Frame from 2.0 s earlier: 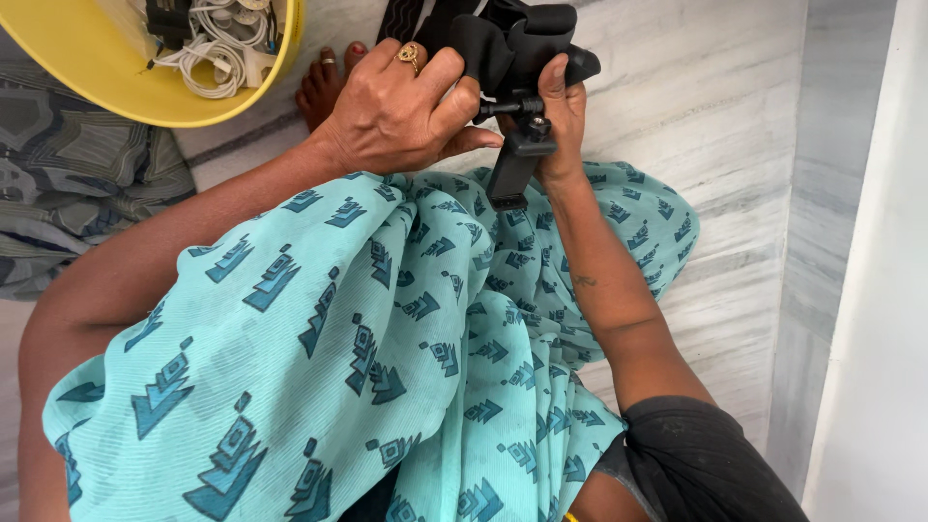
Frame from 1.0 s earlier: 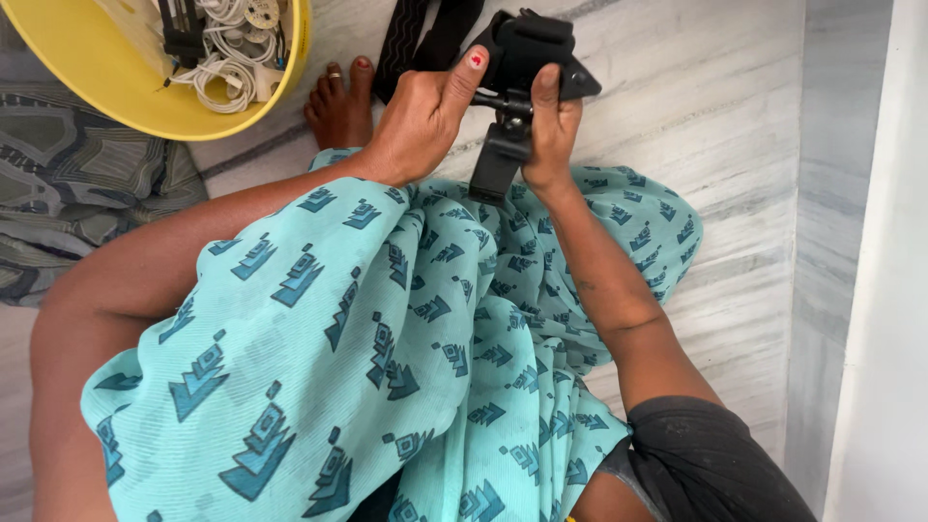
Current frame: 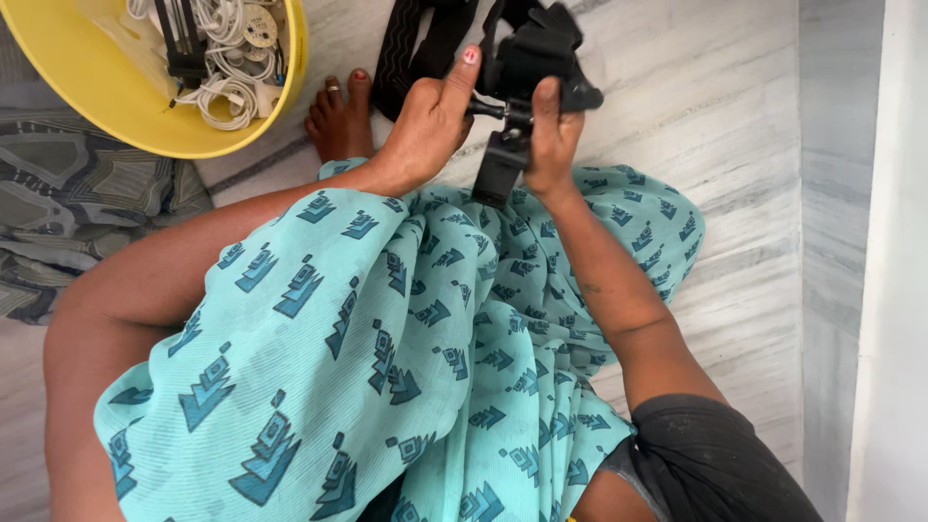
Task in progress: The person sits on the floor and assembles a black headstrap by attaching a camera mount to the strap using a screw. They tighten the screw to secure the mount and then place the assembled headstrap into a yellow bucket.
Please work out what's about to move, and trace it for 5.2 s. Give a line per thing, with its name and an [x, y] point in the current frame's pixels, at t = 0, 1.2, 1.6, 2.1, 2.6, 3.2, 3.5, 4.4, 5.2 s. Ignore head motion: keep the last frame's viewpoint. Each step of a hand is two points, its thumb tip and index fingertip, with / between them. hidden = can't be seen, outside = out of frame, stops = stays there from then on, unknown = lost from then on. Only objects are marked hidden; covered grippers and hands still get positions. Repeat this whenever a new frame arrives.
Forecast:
black headstrap with camera mount: [525, 87] [525, 56] [465, 105] [468, 102] [438, 112] [438, 124] stops
black thumb screw: [486, 109] hidden hidden [510, 83] [468, 91] [466, 119] [461, 121] [466, 108] [472, 110]
left hand: [468, 60]/[453, 133] [487, 111]/[461, 75] [387, 124]/[450, 64] [432, 72]/[411, 16] [438, 104]/[438, 76] [439, 111]/[438, 89] [436, 112]/[431, 100] [432, 116]/[432, 99] [440, 133]/[440, 102]
right hand: [545, 87]/[513, 86] [555, 76]/[521, 49] [531, 167]/[509, 178] [495, 82]/[482, 87] [495, 84]/[487, 113] [470, 120]/[472, 125] [462, 129]/[476, 115] [476, 122]/[482, 104] [489, 100]/[485, 104]

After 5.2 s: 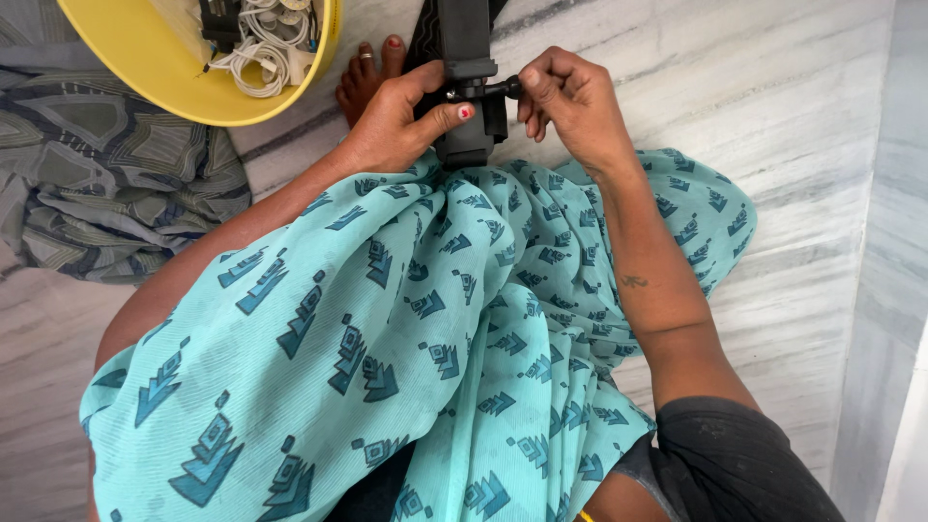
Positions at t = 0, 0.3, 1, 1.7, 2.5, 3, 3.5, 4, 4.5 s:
right hand: [522, 77]/[518, 81] [505, 103]/[519, 67] [506, 121]/[525, 48] [520, 99]/[520, 76] [514, 78]/[506, 105] [506, 93]/[508, 102] [512, 98]/[510, 105] [510, 87]/[509, 94] [496, 78]/[498, 86]

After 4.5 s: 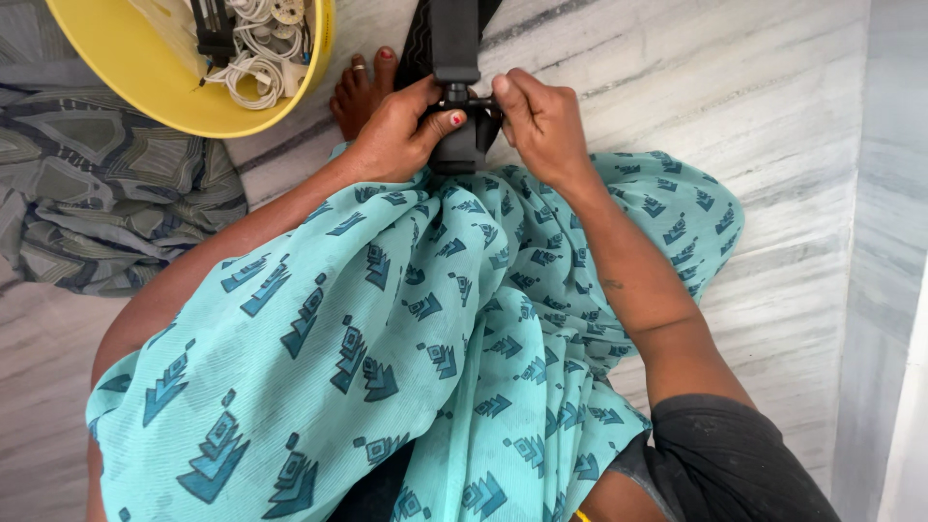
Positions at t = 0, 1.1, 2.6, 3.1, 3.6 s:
black headstrap with camera mount: [458, 113] [464, 103] hidden [245, 19] hidden
right hand: [487, 89]/[489, 97] [494, 87]/[502, 77] [602, 20]/[575, 56] [551, 36]/[544, 66] [532, 60]/[538, 75]

